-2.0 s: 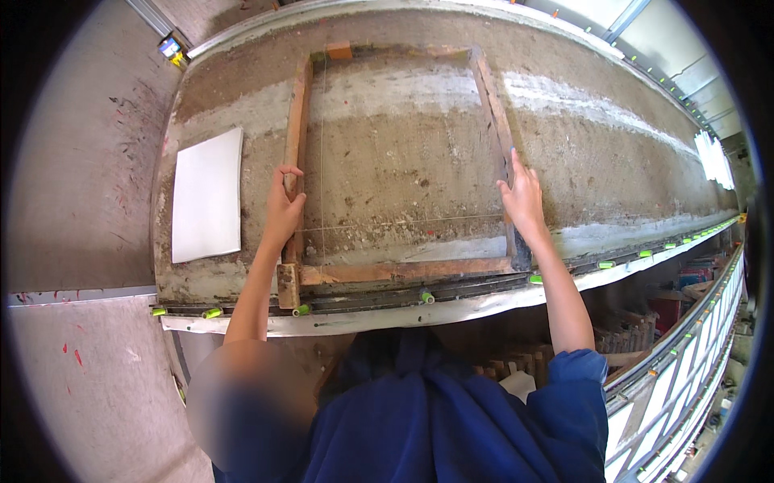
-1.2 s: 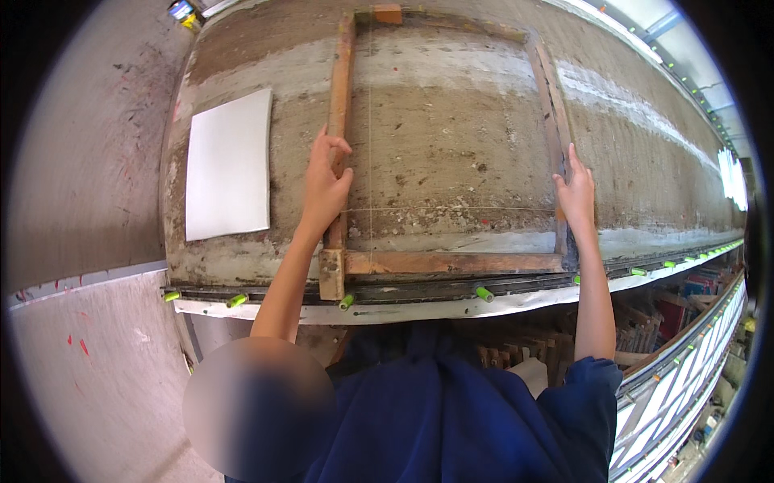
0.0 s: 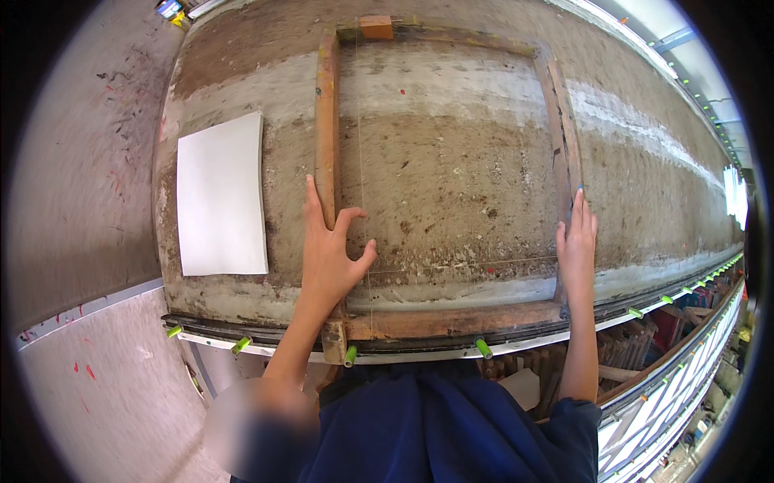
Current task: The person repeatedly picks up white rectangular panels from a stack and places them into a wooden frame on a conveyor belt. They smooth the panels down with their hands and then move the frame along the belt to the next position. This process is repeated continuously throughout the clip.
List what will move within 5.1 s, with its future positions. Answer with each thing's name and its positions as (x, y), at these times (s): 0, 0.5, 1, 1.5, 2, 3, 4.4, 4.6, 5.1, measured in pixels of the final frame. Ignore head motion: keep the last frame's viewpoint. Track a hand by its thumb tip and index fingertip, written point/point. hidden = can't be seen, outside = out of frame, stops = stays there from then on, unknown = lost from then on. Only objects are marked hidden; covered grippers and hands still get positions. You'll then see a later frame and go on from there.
wooden frame: (447, 175) (466, 161) stops
left hand: (368, 241)/(361, 214) (435, 258)/(437, 200) (601, 305)/(618, 278) (637, 288)/(645, 264) (667, 274)/(671, 256) (696, 286)/(700, 273) (717, 261)/(719, 254) (722, 258)/(724, 251) (746, 229)/(745, 223)
right hand: (564, 226)/(583, 190) (562, 247)/(582, 213) (645, 307)/(655, 298) (658, 277)/(663, 266) (683, 261)/(686, 252) (702, 277)/(706, 272) (725, 261)/(727, 257) (727, 259)/(728, 256) (746, 232)/(748, 230)

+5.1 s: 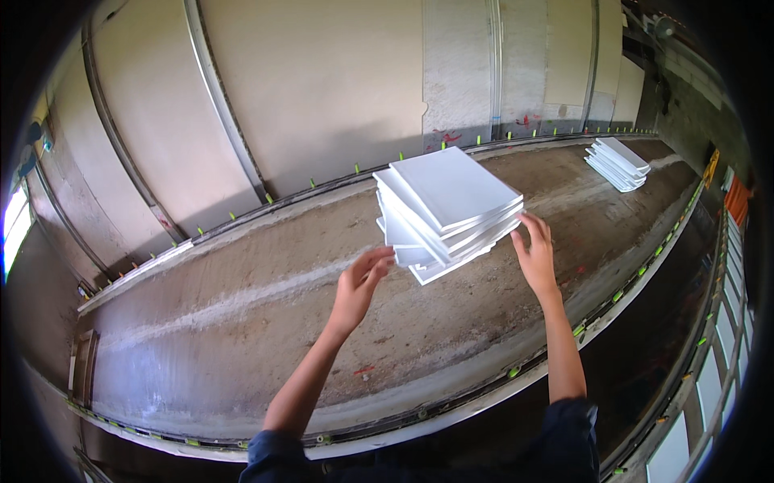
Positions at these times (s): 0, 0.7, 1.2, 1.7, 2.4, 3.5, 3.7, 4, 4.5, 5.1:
white rectangular panel: (455, 186) (437, 190) (291, 268) (191, 360) (177, 381) (124, 378) (117, 379) (100, 372) (89, 372) (78, 371)
left hand: (386, 263)/(390, 249) (386, 226)/(390, 221) (252, 316)/(248, 293) (168, 398)/(165, 375) (158, 412)/(152, 387) (111, 400)/(107, 381) (106, 397)/(103, 379) (92, 390)/(88, 373) (84, 391)/(79, 375) (73, 387)/(73, 376)
right hand: (514, 234)/(519, 215) (480, 202)/(497, 183) (331, 286)/(349, 242) (208, 382)/(222, 345) (200, 399)/(203, 368) (136, 396)/(146, 388) (128, 394)/(135, 386) (107, 384)/(113, 377) (93, 381)/(98, 374) (81, 382)/(86, 376)

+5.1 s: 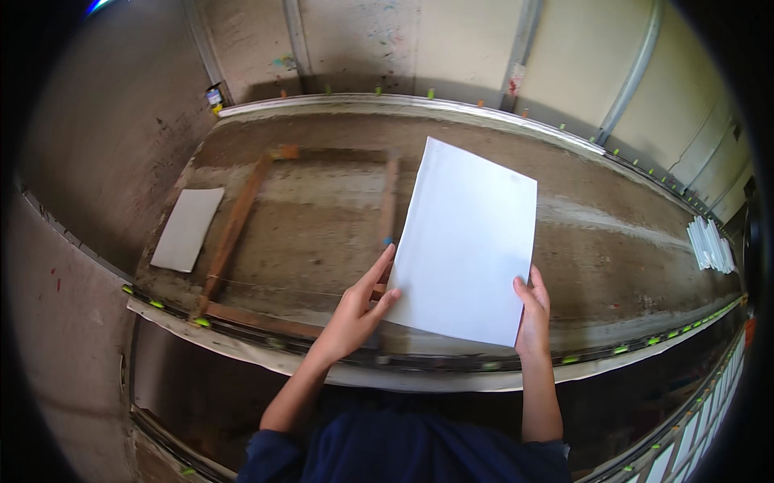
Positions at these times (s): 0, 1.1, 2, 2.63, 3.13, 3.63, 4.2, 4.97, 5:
wooden frame: (308, 242) (308, 242) (308, 242) (308, 242) (308, 242) (308, 242) (308, 242) (433, 224) (440, 227)
white rectangular panel: (464, 242) (304, 236) (298, 238) (294, 241) stops
left hand: (398, 292)/(392, 251) (256, 250)/(258, 240) (265, 261)/(259, 257) (278, 282)/(265, 258) (303, 232)/(292, 203) (301, 219)/(285, 197) (251, 253)/(237, 215) (340, 235)/(348, 202) (352, 238)/(360, 208)
right hand: (515, 278)/(516, 259) (334, 244)/(350, 228) (338, 248)/(356, 229) (329, 254)/(345, 234) (305, 235)/(308, 213) (324, 215)/(337, 197) (393, 265)/(412, 232) (529, 262)/(539, 229) (537, 267)/(547, 235)

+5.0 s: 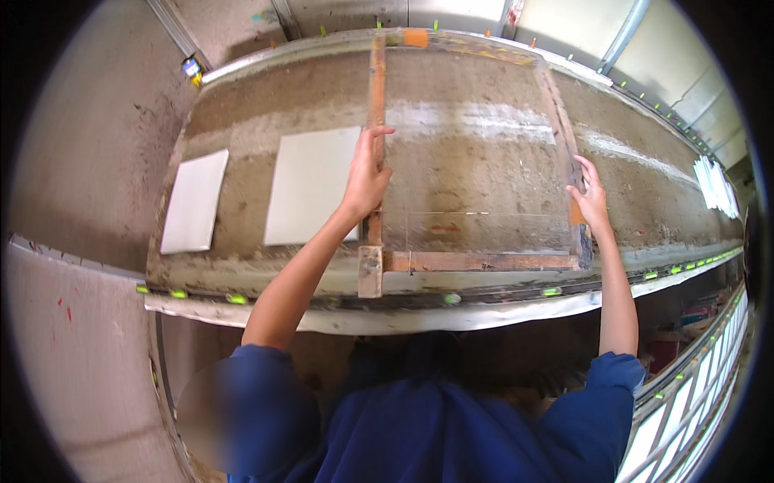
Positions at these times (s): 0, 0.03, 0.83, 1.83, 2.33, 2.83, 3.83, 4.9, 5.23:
wooden frame: (474, 150) (480, 153) (507, 183) (520, 167) stops
left hand: (377, 170)/(383, 134) (390, 172)/(397, 139) (421, 199)/(428, 181) (534, 221)/(526, 202) (660, 268)/(664, 257) (669, 265)/(668, 260) (704, 252)/(705, 251) (719, 224)/(717, 224) (723, 203)/(721, 196)
right hand: (565, 186)/(573, 154) (572, 191)/(580, 160) (575, 207)/(578, 185) (598, 236)/(598, 210) (672, 294)/(675, 288) (683, 286)/(685, 281) (707, 264)/(709, 258) (729, 232)/(730, 229) (728, 208)/(729, 205)

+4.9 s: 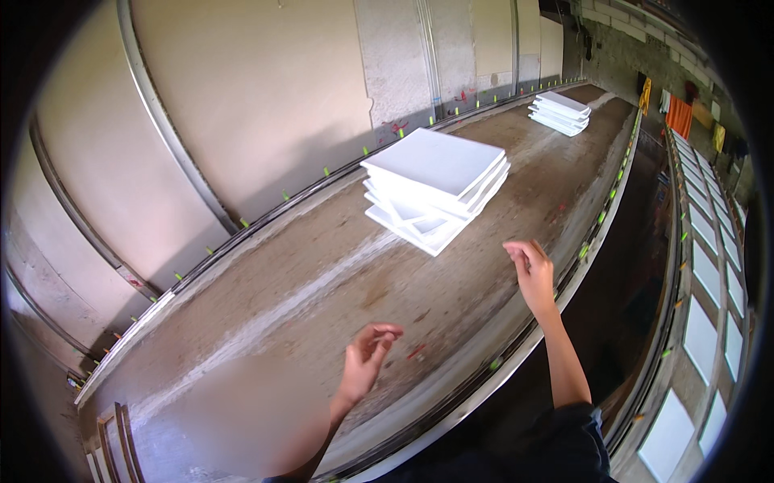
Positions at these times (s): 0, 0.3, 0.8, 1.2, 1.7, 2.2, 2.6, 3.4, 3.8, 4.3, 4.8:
white rectangular panel: (434, 162) (434, 162) (439, 161) (431, 154) (360, 327) (318, 377) (323, 394) (211, 428) (189, 433) (171, 435) (117, 433)
left hand: (392, 336)/(398, 331) (433, 220)/(424, 210) (441, 209)/(417, 198) (414, 230)/(383, 220) (315, 367)/(292, 342) (282, 410)/(256, 380) (284, 426)/(259, 397) (192, 446)/(172, 421) (172, 451)/(150, 431) (152, 451)/(142, 435) (117, 454)/(116, 440)
right hand: (517, 252)/(509, 245) (506, 174)/(509, 163) (489, 144)/(492, 138) (513, 177)/(520, 156) (429, 339)/(435, 295) (378, 398)/(394, 357) (375, 415)/(393, 378) (255, 458)/(266, 432) (230, 463)/(240, 439) (206, 462)/(210, 440) (142, 474)/(147, 456)

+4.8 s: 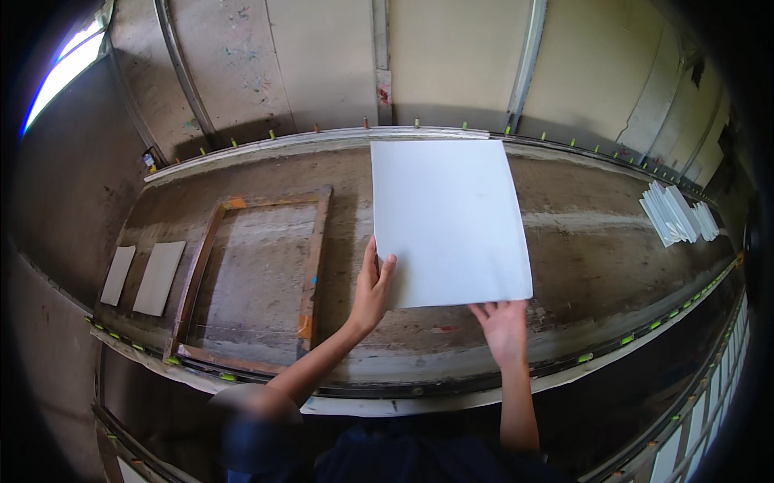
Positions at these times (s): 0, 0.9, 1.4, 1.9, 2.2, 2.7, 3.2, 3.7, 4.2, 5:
white rectangular panel: (447, 222) (391, 236) (246, 273) (227, 247) (268, 244) (271, 280) (257, 283) (263, 287) (258, 285) (251, 289)
left hand: (392, 257)/(376, 233) (273, 247)/(263, 224) (192, 239)/(204, 225) (190, 259)/(183, 242) (185, 283)/(186, 266) (210, 288)/(210, 276) (219, 291)/(215, 282) (222, 294)/(219, 284) (234, 304)/(219, 284) (249, 260)/(241, 236)
right hand: (526, 298)/(506, 274) (420, 314)/(441, 291) (310, 279)/(322, 263) (258, 266)/(284, 251) (285, 241)/(314, 227) (284, 262)/(305, 250) (284, 266)/(304, 253) (294, 269)/(312, 258) (288, 271)/(307, 259) (253, 261)/(256, 240)

